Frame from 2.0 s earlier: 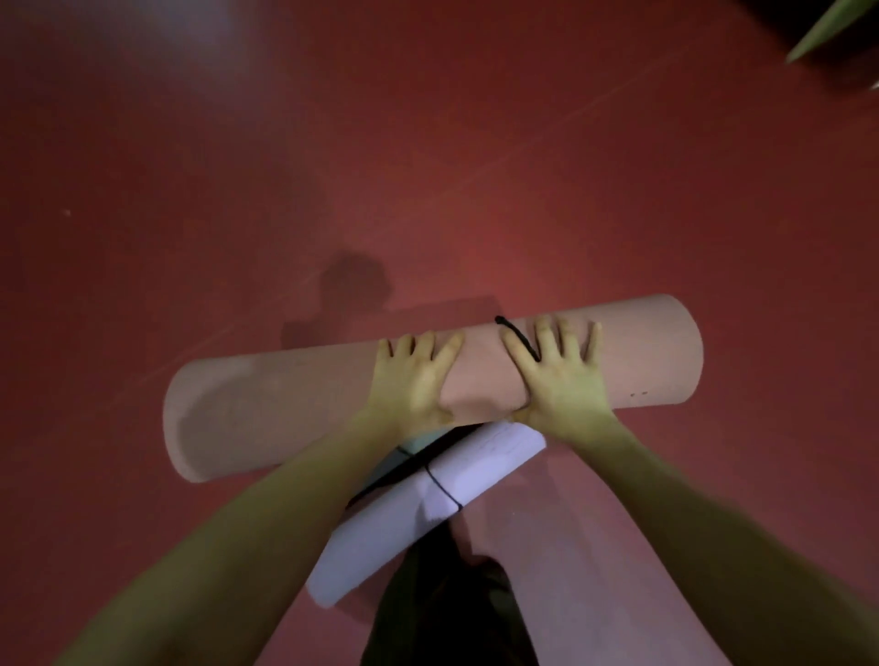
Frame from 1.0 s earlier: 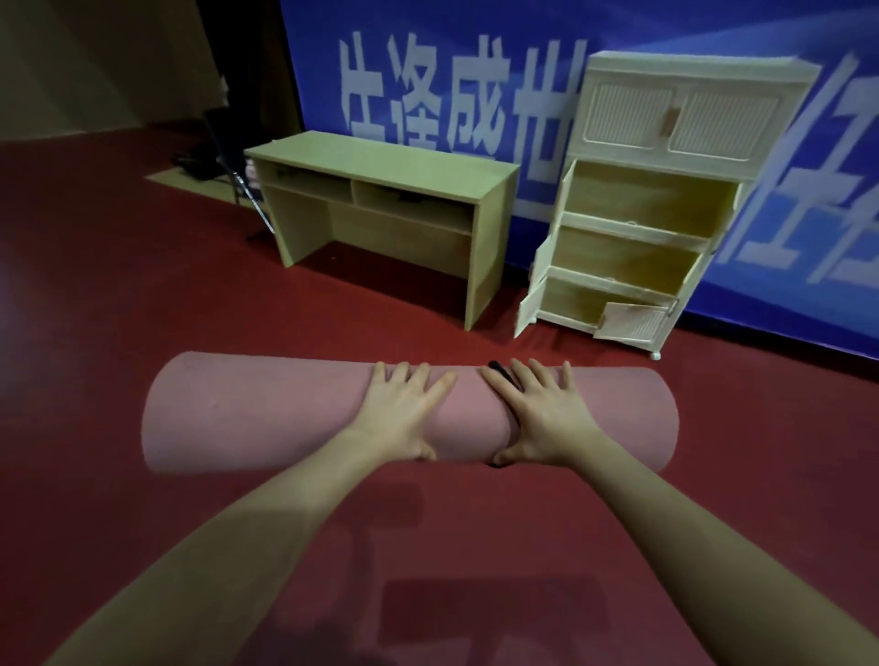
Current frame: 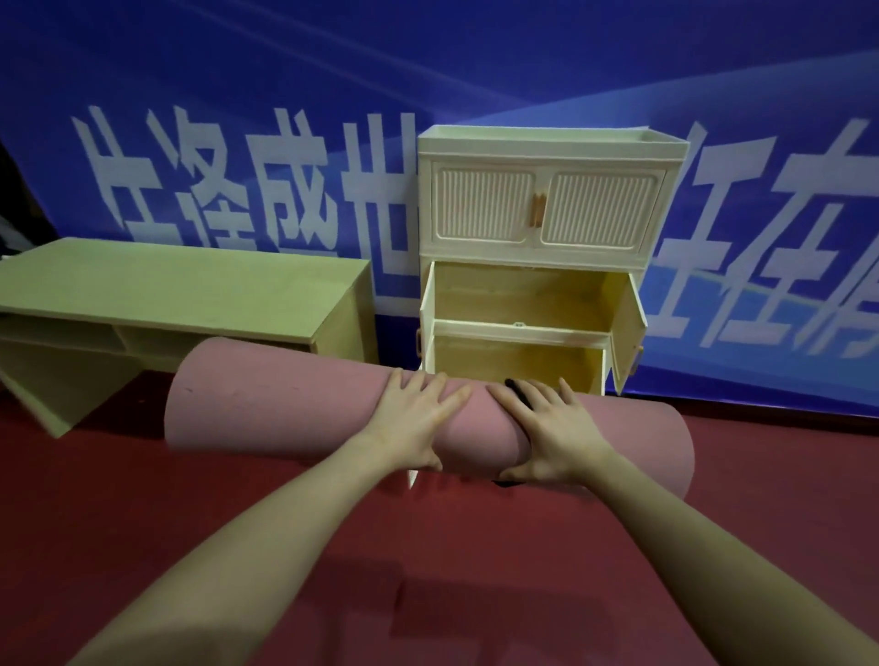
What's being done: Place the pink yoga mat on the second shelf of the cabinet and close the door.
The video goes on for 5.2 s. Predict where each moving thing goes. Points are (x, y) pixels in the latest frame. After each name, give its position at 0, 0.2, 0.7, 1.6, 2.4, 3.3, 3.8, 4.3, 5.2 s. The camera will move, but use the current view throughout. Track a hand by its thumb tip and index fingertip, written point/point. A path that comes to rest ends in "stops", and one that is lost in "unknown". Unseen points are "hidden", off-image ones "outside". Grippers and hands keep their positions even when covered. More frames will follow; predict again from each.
pink rolled yoga mat: (433, 422) (456, 345) (478, 273) (558, 342) (515, 325) (516, 318) (523, 311) stops
left hand: (445, 460)/(472, 375) (464, 377)/(488, 312) (477, 295)/(502, 254) (536, 359)/(571, 335) (493, 340)/(522, 316) (511, 329)/(527, 300) (548, 339)/(554, 302) (543, 331)/(546, 297) (534, 336)/(542, 301)
right hand: (499, 484)/(491, 385) (511, 403)/(507, 325) (510, 311)/(520, 261) (565, 380)/(592, 349) (511, 342)/(537, 326) (558, 353)/(575, 327) (558, 337)/(574, 323) (561, 336)/(572, 307) (564, 342)/(573, 310)

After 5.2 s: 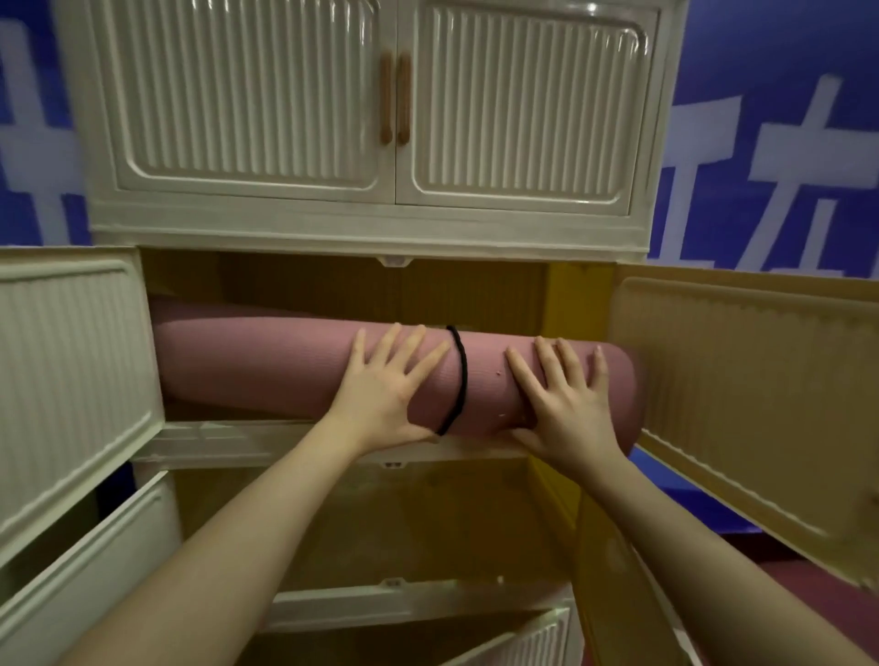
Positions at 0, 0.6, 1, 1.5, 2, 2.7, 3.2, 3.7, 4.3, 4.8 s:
pink rolled yoga mat: (391, 375) (403, 366) (407, 358) (394, 368) (396, 371) (397, 372) (395, 374) (437, 275) stops
left hand: (433, 436)/(439, 340) (410, 409)/(405, 328) (402, 406)/(396, 319) (410, 394)/(405, 331) (411, 384)/(400, 355) (407, 399)/(394, 366) (371, 388)/(340, 352) (369, 407)/(337, 370) (338, 410)/(321, 369) (326, 378)/(315, 351)
right hand: (510, 442)/(518, 354) (494, 415)/(507, 337) (489, 401)/(494, 322) (482, 413)/(493, 350) (479, 377)/(481, 348) (430, 381)/(439, 356) (450, 408)/(468, 379) (439, 395)/(455, 362) (445, 403)/(454, 366) (396, 382)/(404, 368)

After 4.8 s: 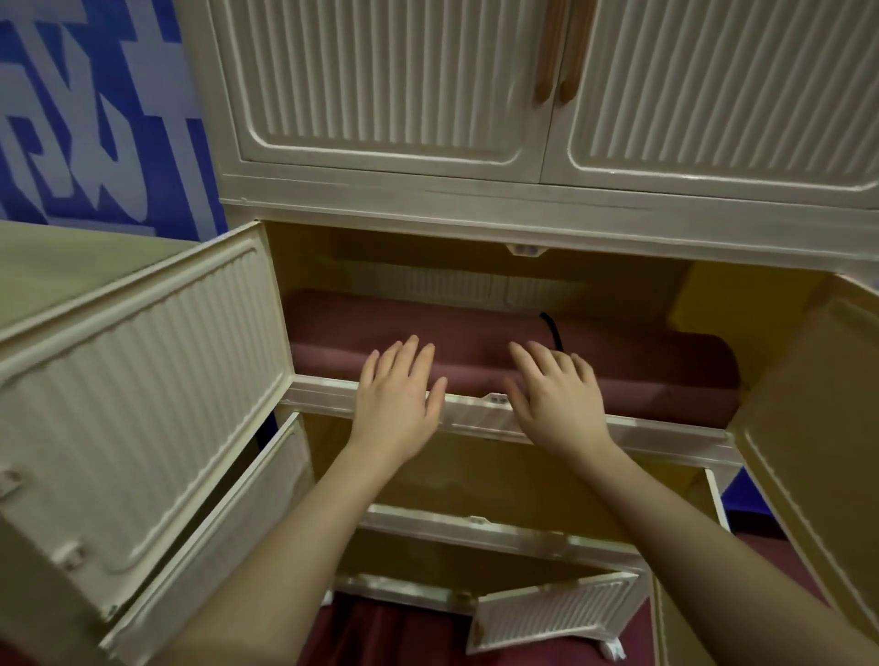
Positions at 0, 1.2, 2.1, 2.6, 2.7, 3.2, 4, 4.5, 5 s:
cream ribbed left-hinged cabinet door: (144, 405) (243, 372) (375, 320) stops
cream ribbed right-hinged cabinet door: (824, 439) (824, 439) (824, 439) (824, 439) (824, 439) outside (695, 346) (669, 309) (774, 249)
left hand: (440, 375)/(429, 338) (128, 281)/(217, 260) (433, 294)/(440, 231) (527, 233)/(515, 188) (564, 214)/(548, 174) outside/(860, 230) (674, 435)/(652, 346) (583, 329)/(570, 268) (621, 283)/(558, 218)
right hand: (510, 383)/(517, 360) (155, 283)/(231, 298) (497, 352)/(496, 282) (600, 325)/(598, 261) (653, 309)/(655, 246) outside (788, 339)/(717, 313) (682, 329)/(647, 285) (692, 288)/(638, 246)

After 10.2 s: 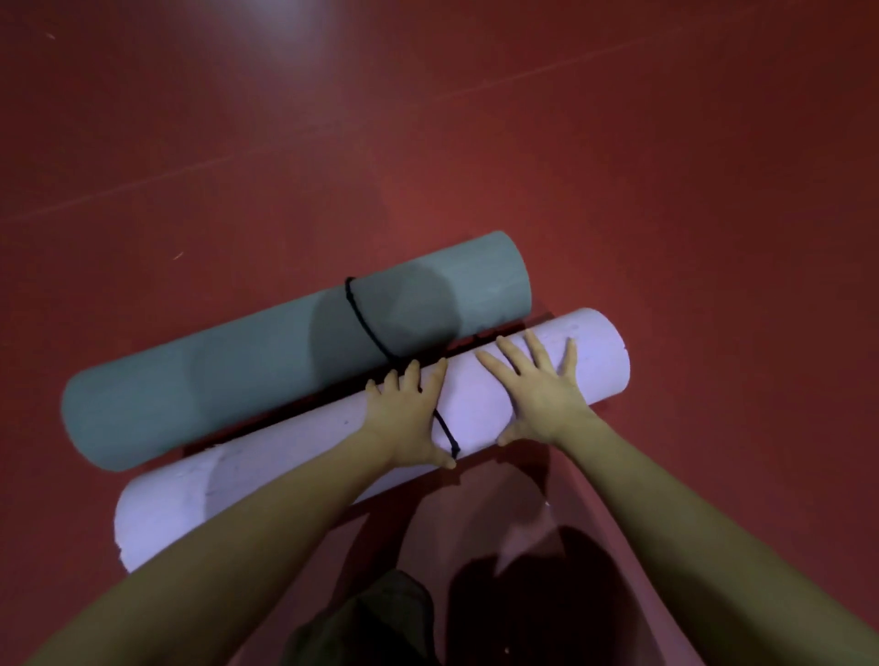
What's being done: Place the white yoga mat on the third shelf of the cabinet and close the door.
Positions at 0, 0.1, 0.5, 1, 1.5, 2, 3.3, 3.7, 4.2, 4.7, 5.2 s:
pale lavender rolled yoga mat: (385, 433) (383, 431) (511, 429) (550, 434) (619, 438) hidden hidden hidden hidden hidden outside
left hand: (454, 465)/(439, 358) (457, 462)/(443, 359) (579, 472)/(591, 373) (566, 492)/(577, 370) (606, 492)/(632, 375) unknown
right hand: (499, 441)/(482, 346) (502, 440)/(484, 348) (620, 464)/(634, 376) (620, 491)/(621, 382) (693, 552)/(700, 422) unknown

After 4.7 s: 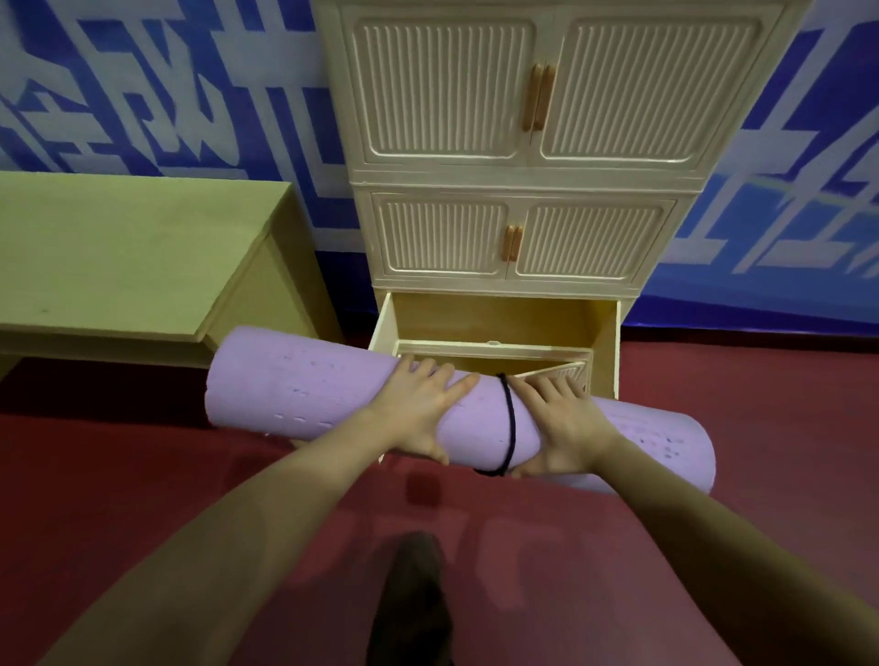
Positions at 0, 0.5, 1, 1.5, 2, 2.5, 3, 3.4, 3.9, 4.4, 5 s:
pale lavender rolled yoga mat: (460, 416) (479, 364) (509, 406) (502, 407) (484, 378) (482, 370) (472, 356) (479, 349) (480, 340) (486, 335) (490, 329)
left hand: (451, 456)/(476, 365) (454, 384)/(498, 331) (482, 418)/(524, 385) (483, 419)/(518, 394) (463, 386)/(494, 356) (480, 391)/(509, 360) (471, 377)/(495, 342) (477, 368)/(496, 334) (515, 382)/(533, 342) (526, 361)/(535, 324) (538, 359)/(550, 322)
right hand: (509, 480)/(513, 385) (486, 403)/(524, 364) (505, 438)/(543, 411) (497, 439)/(532, 411) (482, 405)/(509, 370) (488, 403)/(514, 366) (533, 391)/(559, 377) (523, 408)/(550, 373) (537, 398)/(558, 371) (551, 364)/(568, 351) (554, 363)/(572, 332)

